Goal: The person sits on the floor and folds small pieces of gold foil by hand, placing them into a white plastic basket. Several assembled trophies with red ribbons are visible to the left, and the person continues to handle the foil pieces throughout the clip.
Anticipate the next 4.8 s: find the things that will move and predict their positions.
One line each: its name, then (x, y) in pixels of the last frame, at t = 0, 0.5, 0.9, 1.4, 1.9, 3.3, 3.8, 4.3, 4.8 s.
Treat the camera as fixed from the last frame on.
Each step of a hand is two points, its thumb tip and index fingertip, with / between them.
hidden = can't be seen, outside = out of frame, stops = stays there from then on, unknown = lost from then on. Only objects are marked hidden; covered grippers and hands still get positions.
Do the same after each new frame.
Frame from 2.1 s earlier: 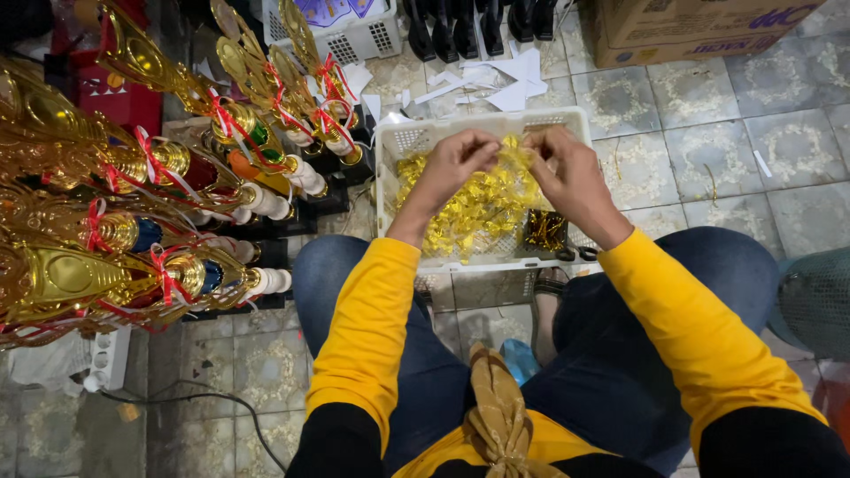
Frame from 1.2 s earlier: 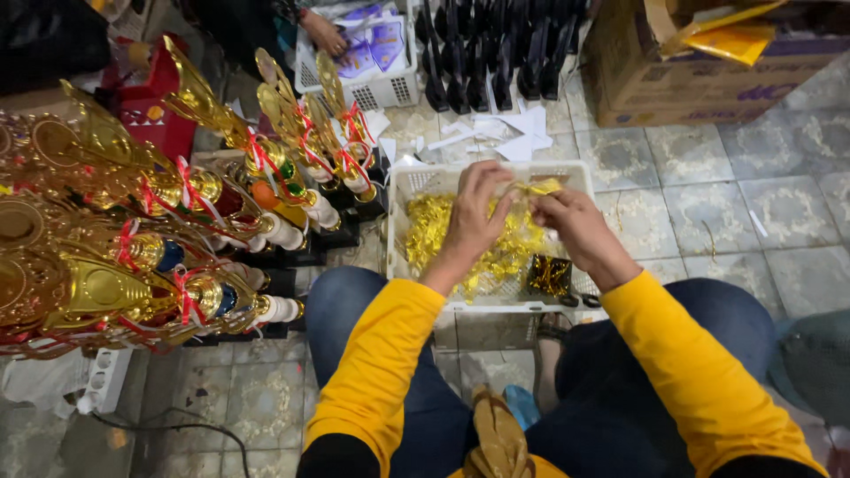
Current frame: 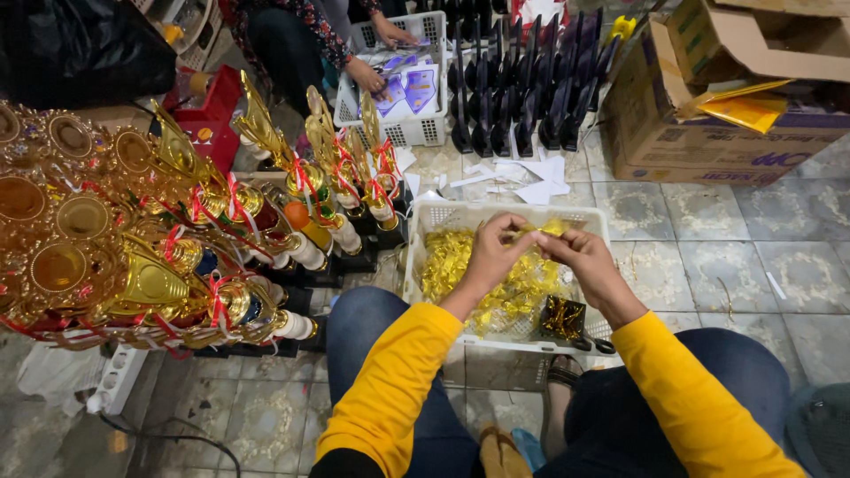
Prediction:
gold ribbon piece: hidden hidden hidden hidden hidden hidden hidden (542, 252) (527, 221)
left hand: (538, 232)/(526, 227) (534, 238)/(527, 232) (536, 243)/(533, 236) (509, 231)/(488, 206) (513, 242)/(502, 222) (508, 240)/(504, 220) (506, 240)/(505, 223) (507, 242)/(505, 227) (506, 231)/(505, 214)
right hand: (536, 237)/(546, 250) (533, 238)/(533, 232) (541, 238)/(543, 227) (525, 263)/(522, 244) (527, 302)/(528, 287) (535, 286)/(540, 274) (536, 293)/(531, 289) (546, 267)/(547, 261) (559, 222)/(550, 209)

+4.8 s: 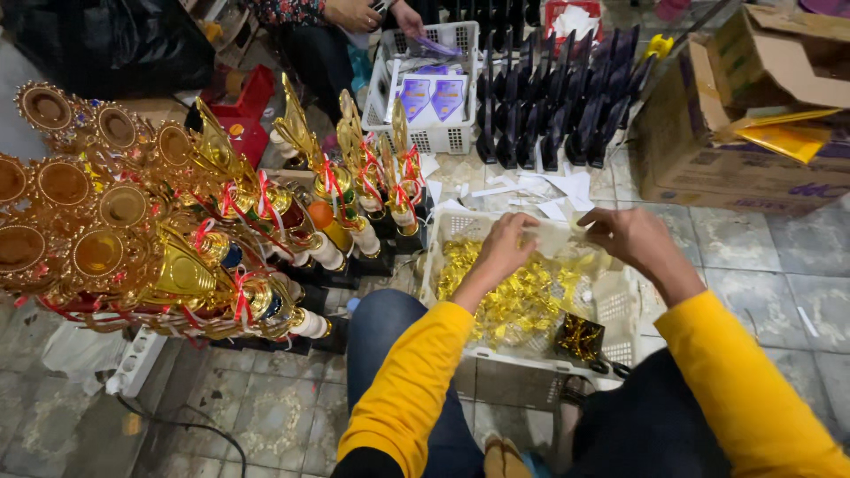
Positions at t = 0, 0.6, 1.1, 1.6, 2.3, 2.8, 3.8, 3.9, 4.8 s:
gold ribbon piece: (558, 236) (564, 246) (560, 244) (566, 263) (578, 252) (570, 236) (564, 230) stops
left hand: (536, 245)/(536, 228) (554, 232)/(559, 227) (560, 235)/(569, 229) (557, 262)/(563, 273) (557, 249)/(571, 265) (554, 246)/(556, 237) (564, 241)/(560, 236) (561, 238)/(558, 232) (564, 242)/(556, 241)
right hand: (591, 240)/(583, 226) (587, 266)/(580, 249) (577, 236)/(558, 247) (571, 254)/(571, 260) (585, 246)/(581, 252) (576, 230)/(580, 222) (566, 244)/(574, 225) (567, 244)/(575, 221) (569, 240)/(581, 208)

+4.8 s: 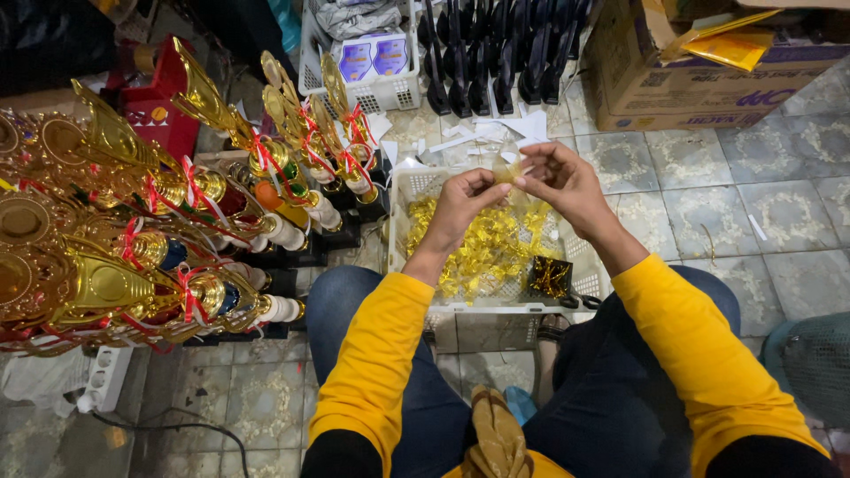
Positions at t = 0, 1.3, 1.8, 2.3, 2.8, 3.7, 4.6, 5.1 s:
gold ribbon piece: (510, 174) (510, 182) (507, 179) (494, 168) (488, 171) (504, 180) (539, 215) (535, 212)
gold twist tie: hidden hidden hidden hidden hidden (525, 160) (554, 201) (543, 205)
left hand: (511, 186)/(503, 186) (510, 192)/(503, 184) (508, 187)/(503, 185) (493, 172)/(482, 180) (491, 176)/(476, 178) (490, 181)/(490, 181) (525, 227)/(530, 220) (527, 219)/(528, 213)
right hand: (516, 183)/(525, 148) (514, 191)/(522, 165) (539, 262)/(542, 252) (534, 275)/(551, 266) (564, 255)/(570, 251) (542, 174)/(557, 173) (554, 209)/(554, 204) (539, 211)/(542, 206)

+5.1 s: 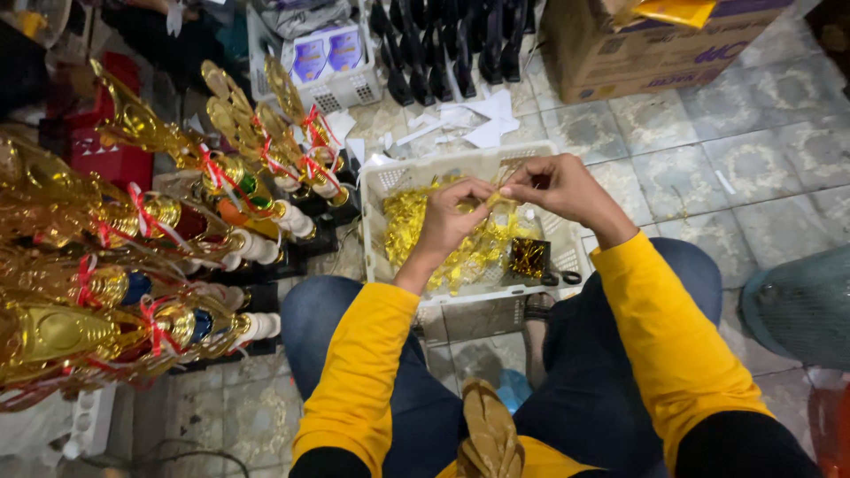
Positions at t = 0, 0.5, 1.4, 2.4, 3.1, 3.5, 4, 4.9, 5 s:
gold ribbon piece: (498, 199) (498, 194) (442, 148) (467, 173) (466, 169) (462, 167) (461, 172) stops
gold twist tie: (505, 191) (506, 174) hidden (470, 180) hidden hidden hidden hidden hidden
left hand: (492, 207)/(491, 201) (487, 212)/(486, 205) (440, 154)/(435, 157) (468, 175)/(462, 173) (456, 173)/(452, 163) (455, 175)/(454, 170) (454, 180)/(454, 173) (459, 182)/(455, 178) (463, 184)/(461, 176)
right hand: (502, 197)/(504, 191) (512, 184)/(499, 154) (561, 126)/(569, 114) (473, 184)/(474, 175) (467, 187)/(481, 163) (464, 187)/(462, 175) (473, 183)/(467, 174) (465, 198)/(463, 186) (471, 197)/(466, 189)

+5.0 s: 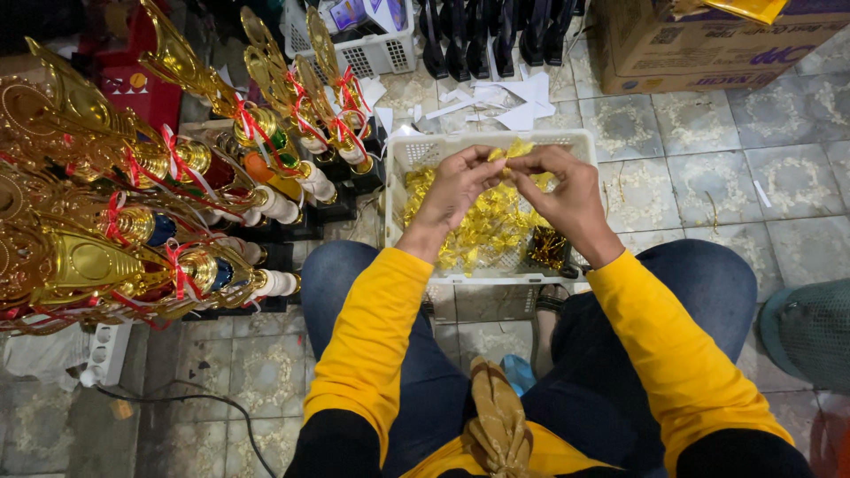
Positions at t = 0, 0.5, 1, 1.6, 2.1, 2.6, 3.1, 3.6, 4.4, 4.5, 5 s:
gold ribbon piece: (509, 153) (510, 157) (509, 157) (510, 160) (520, 167) (518, 157) (536, 168) (513, 148) (518, 166) stops
left hand: (506, 160)/(504, 152) (504, 162)/(506, 163) (509, 163)/(506, 163) (506, 165)/(508, 168) (507, 178)/(512, 170) (506, 164)/(512, 164) (507, 175)/(520, 168) (505, 161)/(504, 152) (513, 164)/(512, 140) (520, 174)/(514, 139) (514, 171)/(514, 154)
right hand: (514, 174)/(509, 165) (519, 169)/(512, 165) (528, 160)/(531, 161) (521, 163)/(520, 171) (521, 171)/(529, 176) (523, 165)/(527, 166) (529, 182)/(538, 189) (511, 170)/(514, 158) (522, 162)/(527, 154) (525, 160)/(532, 151) (530, 157)/(537, 143)

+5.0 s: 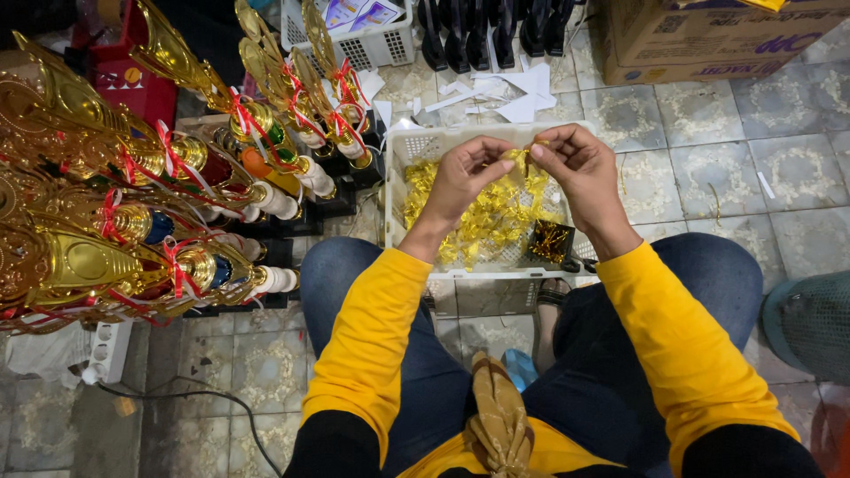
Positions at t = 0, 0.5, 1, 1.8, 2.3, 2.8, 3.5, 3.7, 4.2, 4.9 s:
gold ribbon piece: hidden hidden hidden hidden hidden hidden hidden hidden (494, 152) (532, 157)
left hand: (516, 164)/(515, 146) (507, 170)/(512, 163) (511, 154)/(506, 149) (505, 154)/(503, 147) (491, 172)/(476, 144) (478, 161)/(466, 140) (486, 160)/(480, 145) (486, 164)/(480, 147) (476, 141)/(480, 121) (511, 160)/(520, 148)
right hand: (531, 149)/(538, 135) (520, 158)/(528, 143) (514, 163)/(521, 144) (508, 169)/(505, 171) (525, 215)/(528, 216) (549, 195)/(549, 189) (521, 204)/(543, 219) (526, 197)/(535, 214) (511, 160)/(495, 144) (552, 168)/(540, 158)

